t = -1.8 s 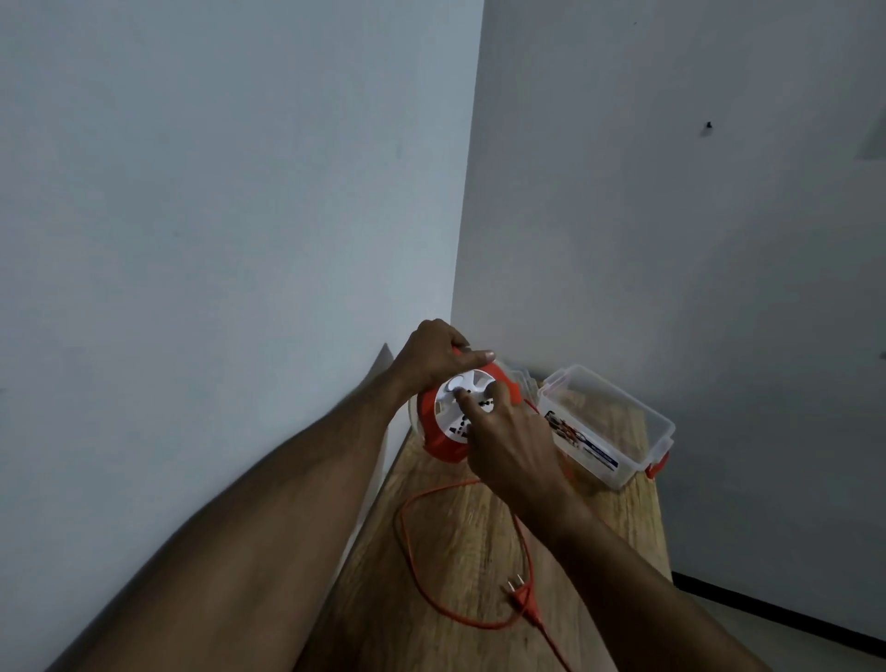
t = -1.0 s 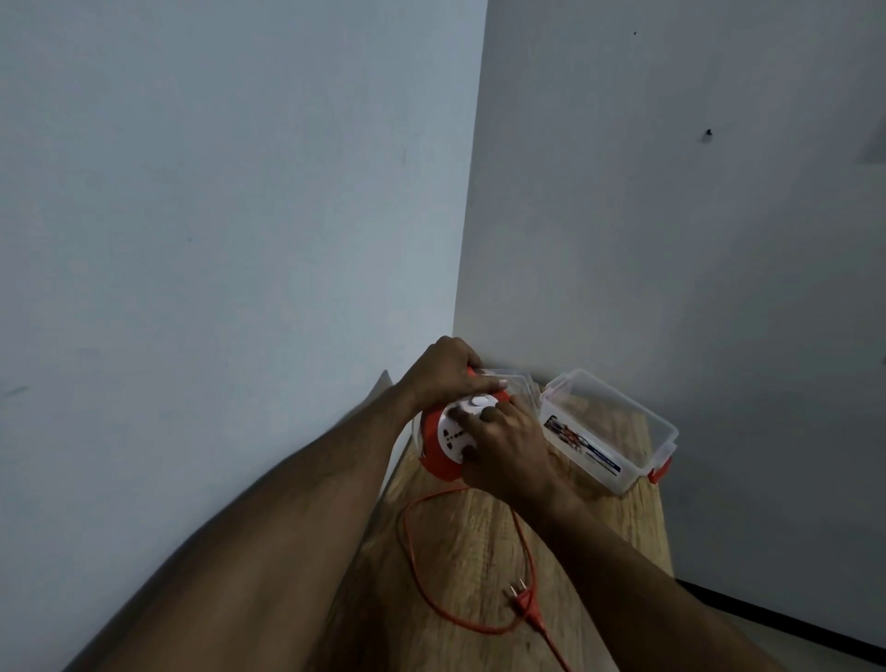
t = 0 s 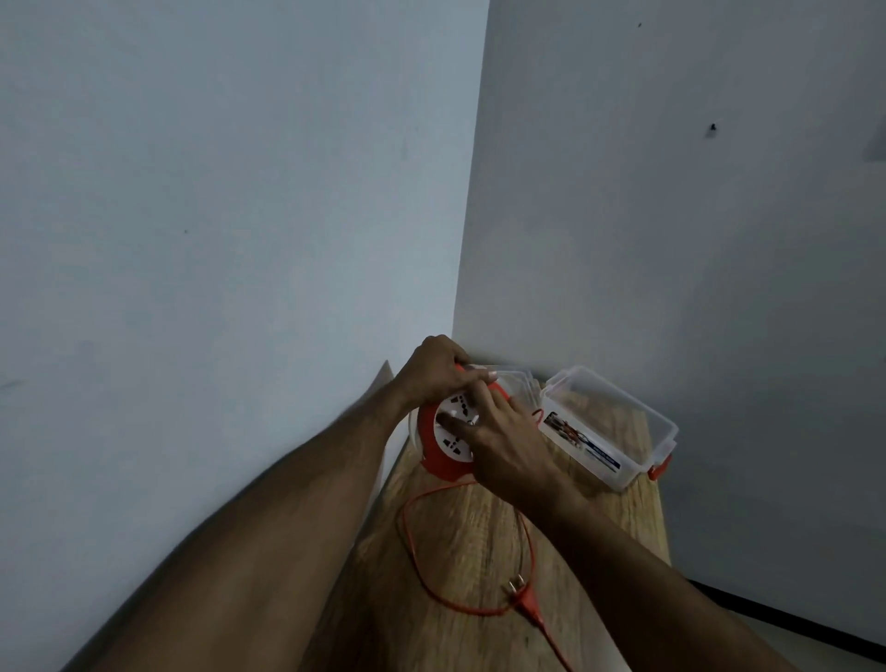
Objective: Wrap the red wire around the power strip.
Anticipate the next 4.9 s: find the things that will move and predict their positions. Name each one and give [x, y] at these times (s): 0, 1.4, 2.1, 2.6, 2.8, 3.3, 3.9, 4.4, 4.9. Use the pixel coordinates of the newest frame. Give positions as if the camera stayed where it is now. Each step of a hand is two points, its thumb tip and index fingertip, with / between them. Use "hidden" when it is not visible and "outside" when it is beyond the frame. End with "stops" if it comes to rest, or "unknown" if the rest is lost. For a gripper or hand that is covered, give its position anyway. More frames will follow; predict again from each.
red wire with plug: [471, 611] [467, 613] [469, 593] [469, 594] [470, 589] [600, 517] [469, 554] [607, 523] [603, 518]
right hand: [460, 462]/[443, 408] [455, 460]/[451, 402] [457, 441]/[460, 391] [460, 463]/[449, 407] [453, 437]/[468, 388] [468, 416]/[488, 387] [463, 465]/[441, 407] [446, 416]/[481, 387] [457, 462]/[451, 406]

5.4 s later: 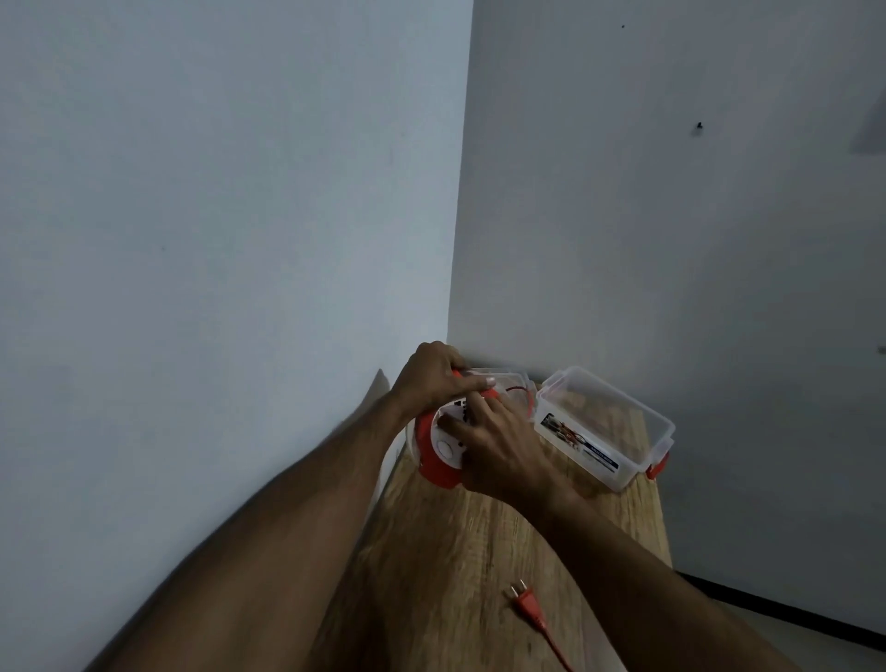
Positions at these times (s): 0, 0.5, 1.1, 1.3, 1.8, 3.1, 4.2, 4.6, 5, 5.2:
red and white round power strip: [455, 430] [456, 425] [454, 426] [455, 428] [449, 423] [458, 422] [458, 418] [453, 424] [459, 425] [468, 413]
red wire with plug: [537, 619] [609, 528] [536, 618] [536, 619] [613, 529] [611, 519] [617, 503] [590, 478] [590, 490] [635, 489]
left hand: [495, 376]/[467, 383] [483, 370]/[463, 381] [484, 373]/[464, 378] [493, 373]/[468, 379] [473, 367]/[455, 374] [479, 363]/[460, 372] [477, 360]/[458, 372] [481, 367]/[461, 369] [491, 369]/[467, 372] [490, 357]/[469, 360]
right hand: [450, 471]/[444, 412] [456, 425]/[474, 387] [464, 471]/[437, 414] [447, 472]/[444, 410] [450, 429]/[461, 392] [461, 452]/[462, 407] [449, 416]/[473, 382] [462, 468]/[435, 412] [447, 467]/[444, 402] [441, 411]/[478, 381]

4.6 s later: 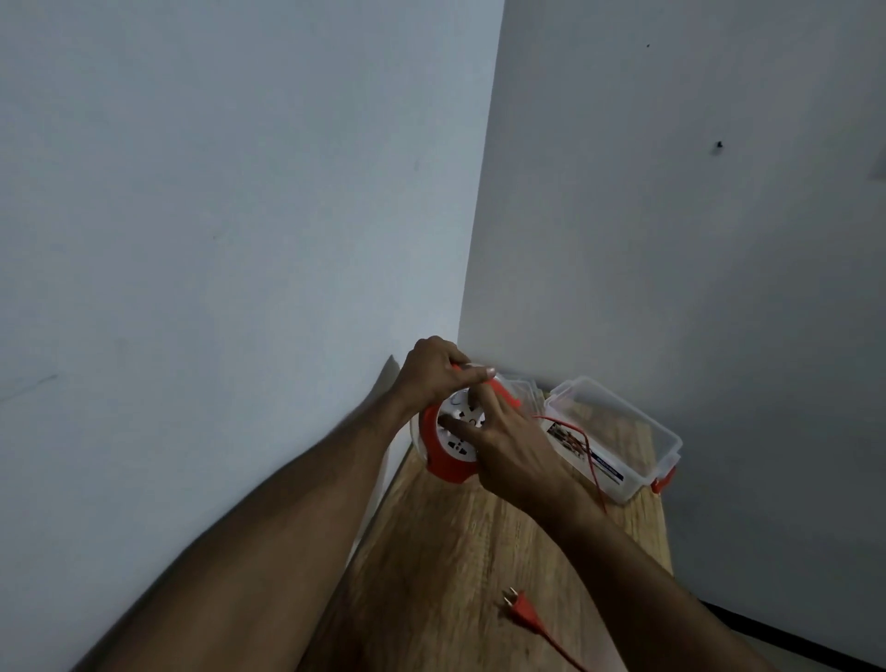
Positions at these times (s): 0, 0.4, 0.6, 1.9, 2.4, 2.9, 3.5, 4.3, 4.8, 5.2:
red and white round power strip: [462, 424] [469, 425] [479, 414] [479, 419] [463, 414] [468, 424] [484, 418] [476, 418] [490, 410] [474, 413]
red wire with plug: [597, 485] [596, 496] [641, 498] [609, 490] [526, 546] [535, 542] [529, 563] [562, 411] [558, 405] [561, 400]
left hand: [493, 369]/[473, 371] [503, 372]/[479, 374] [503, 360]/[481, 363] [501, 365]/[481, 366] [486, 359]/[466, 364] [502, 371]/[481, 374] [505, 364]/[485, 368] [506, 363]/[488, 364] [508, 352]/[489, 355] [496, 355]/[477, 362]
right hand: [470, 468]/[446, 412] [454, 467]/[455, 402] [452, 410]/[490, 383] [452, 424]/[484, 391] [473, 450]/[462, 409] [466, 467]/[450, 419] [459, 419]/[492, 388] [489, 462]/[459, 414] [465, 412]/[496, 383] [467, 438]/[475, 391]

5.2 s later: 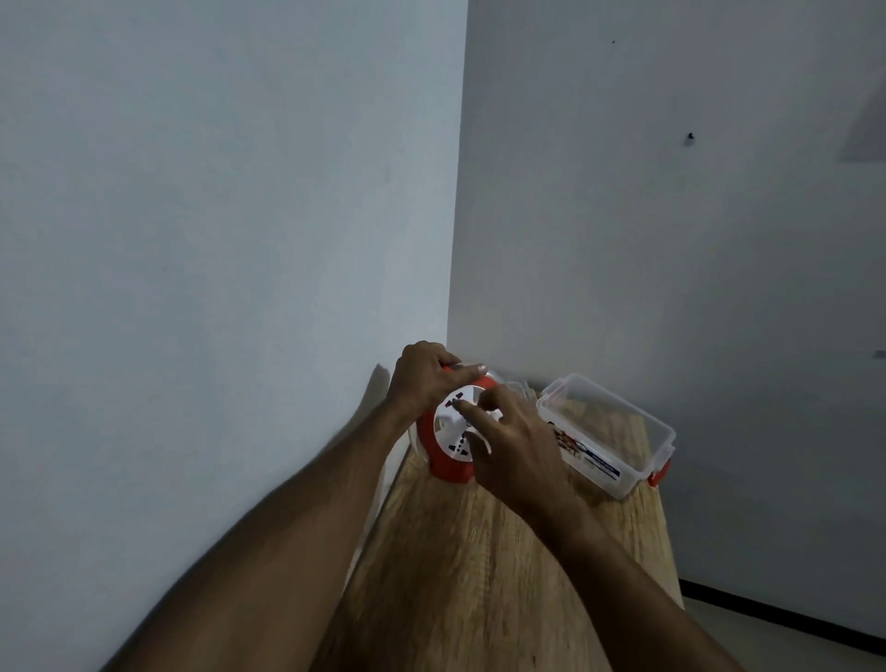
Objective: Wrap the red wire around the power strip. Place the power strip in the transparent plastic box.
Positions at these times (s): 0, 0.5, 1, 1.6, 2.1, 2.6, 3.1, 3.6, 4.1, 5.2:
red and white round power strip: [464, 421] [468, 427] [486, 417] [468, 427] [469, 418] [485, 420] [468, 469] [444, 550] [436, 578] [449, 575]
red wire with plug: [549, 403] [552, 396] [555, 390] [544, 412] [550, 394] [540, 368] [503, 407] [479, 487] [470, 518] [474, 519]
left hand: [482, 361]/[464, 369] [495, 369]/[475, 371] [496, 359]/[477, 364] [487, 368]/[470, 373] [491, 358]/[472, 364] [472, 362]/[465, 380] [443, 419]/[444, 418] [426, 505]/[424, 497] [421, 536]/[420, 526] [507, 430]/[499, 408]
right hand: [458, 448]/[463, 399] [470, 479]/[450, 420] [454, 416]/[490, 385] [491, 472]/[447, 425] [460, 453]/[452, 410] [536, 408]/[543, 387] [494, 450]/[502, 423] [472, 532]/[473, 505] [463, 560]/[467, 536] [581, 461]/[598, 445]

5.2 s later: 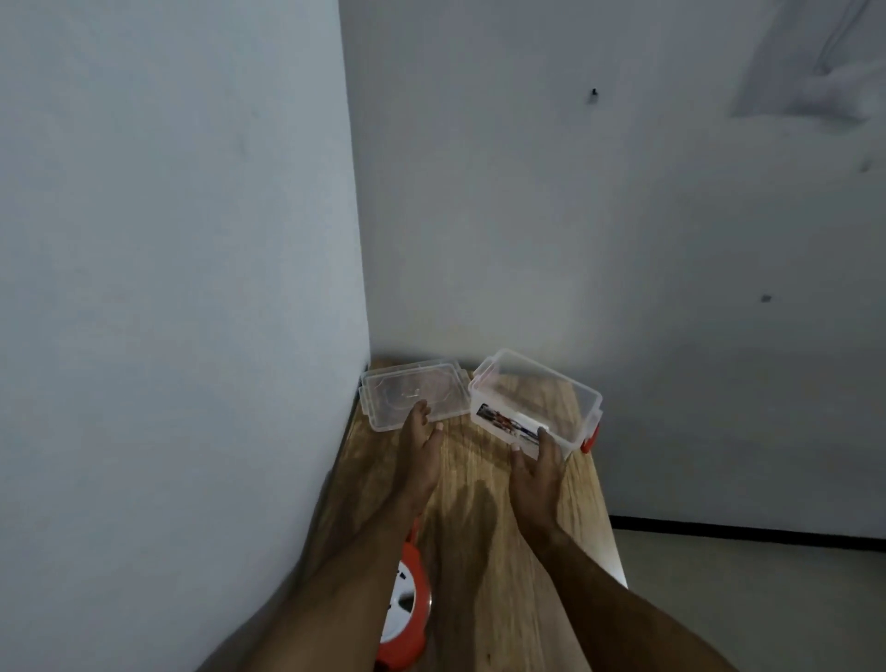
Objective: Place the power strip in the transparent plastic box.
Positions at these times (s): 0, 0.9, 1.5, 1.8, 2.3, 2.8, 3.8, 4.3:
red and white round power strip: [401, 604] [401, 604] [401, 604] [401, 604] [401, 604] [401, 604] [378, 612] [373, 612]
transparent plastic box: [534, 403] [536, 397] [536, 422] [540, 460] [546, 527] [550, 545] stops
left hand: [439, 426]/[428, 403] [489, 377]/[489, 367] [485, 403]/[470, 397] [482, 442]/[462, 438] [486, 515]/[462, 512] [487, 520]/[465, 518] [335, 574]/[315, 566] [329, 584]/[319, 574]
right hand: [517, 446]/[532, 427] [570, 433]/[594, 406] [590, 457]/[606, 420] [601, 491]/[614, 449] [620, 550]/[624, 509] [627, 569]/[647, 523] [402, 590]/[404, 541] [379, 579]/[396, 537]

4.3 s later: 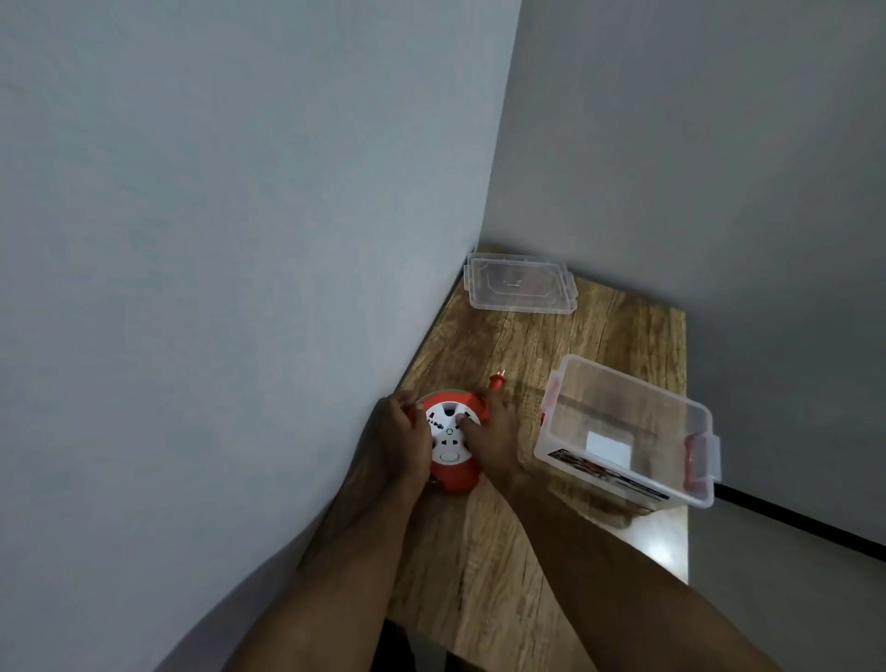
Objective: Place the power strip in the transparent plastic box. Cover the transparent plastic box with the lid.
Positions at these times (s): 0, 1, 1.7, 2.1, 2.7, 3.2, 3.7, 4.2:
red and white round power strip: [450, 436] [624, 387] [609, 426] stops
red wire with plug: [496, 382] [721, 386] [671, 427] hidden hidden hidden hidden hidden
left hand: [418, 405]/[411, 396] [610, 361]/[591, 340] [598, 401]/[585, 378] [597, 405]/[584, 384] [607, 400]/[596, 364] [538, 300]/[521, 277] [485, 265]/[458, 252] [489, 274]/[467, 264]
right hand: [459, 415]/[478, 390] [657, 379]/[722, 369] [631, 424]/[697, 409] [638, 421]/[680, 414] [645, 421]/[664, 428] [607, 327]/[635, 313] [569, 278]/[578, 277] [552, 270]/[562, 280]

